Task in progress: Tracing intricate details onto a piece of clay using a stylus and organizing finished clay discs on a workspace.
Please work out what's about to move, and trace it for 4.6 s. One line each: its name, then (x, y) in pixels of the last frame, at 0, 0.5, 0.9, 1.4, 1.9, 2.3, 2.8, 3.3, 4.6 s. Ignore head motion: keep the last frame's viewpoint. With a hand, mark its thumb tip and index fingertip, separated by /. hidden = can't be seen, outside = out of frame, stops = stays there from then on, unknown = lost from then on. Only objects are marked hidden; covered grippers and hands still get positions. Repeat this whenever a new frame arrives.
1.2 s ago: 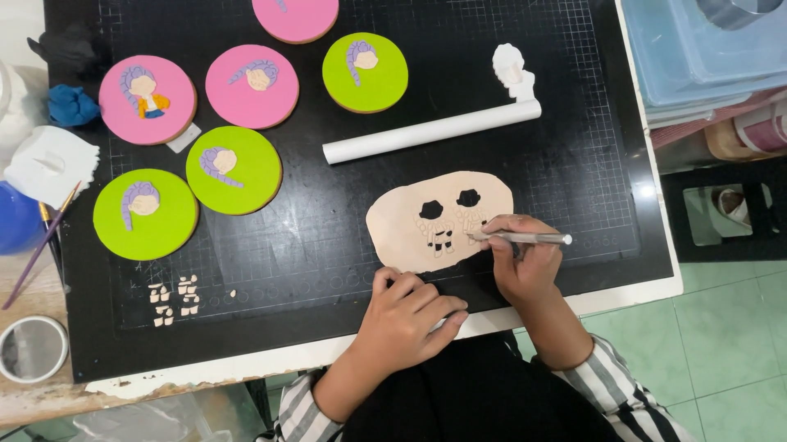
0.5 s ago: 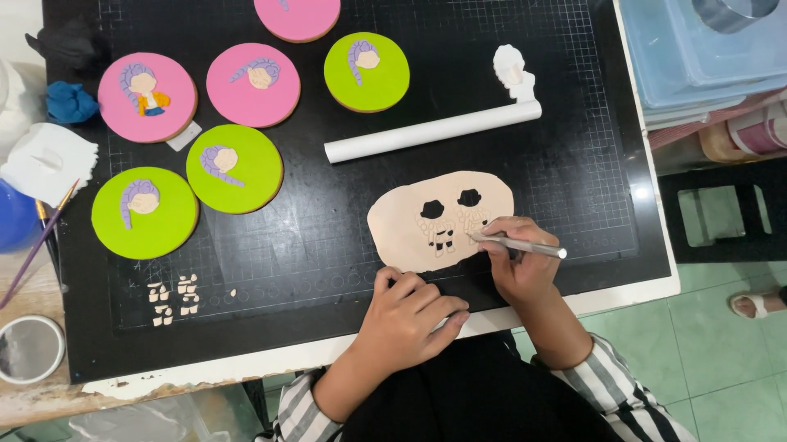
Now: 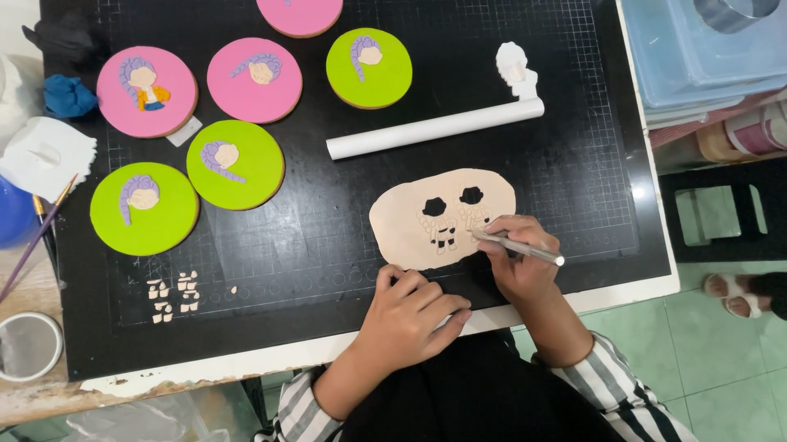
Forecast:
silver metal stylus: (518, 247) (519, 236) (518, 216) (513, 197) (516, 195) (519, 194) (525, 196) (523, 197) (540, 193)
left hand: (469, 305)/(461, 306) (469, 304)/(461, 305) (467, 304)/(462, 306) (470, 306)/(464, 307) (470, 307)/(465, 307) (469, 307)/(464, 310) (469, 307)/(464, 310) (470, 307)/(463, 309) (466, 244)/(464, 232)
right hand: (482, 243)/(513, 236) (476, 233)/(486, 223) (502, 224)/(505, 196) (498, 208)/(507, 178) (502, 206)/(511, 176) (504, 204)/(515, 177) (513, 204)/(524, 177) (510, 205)/(522, 178) (526, 203)/(539, 174)

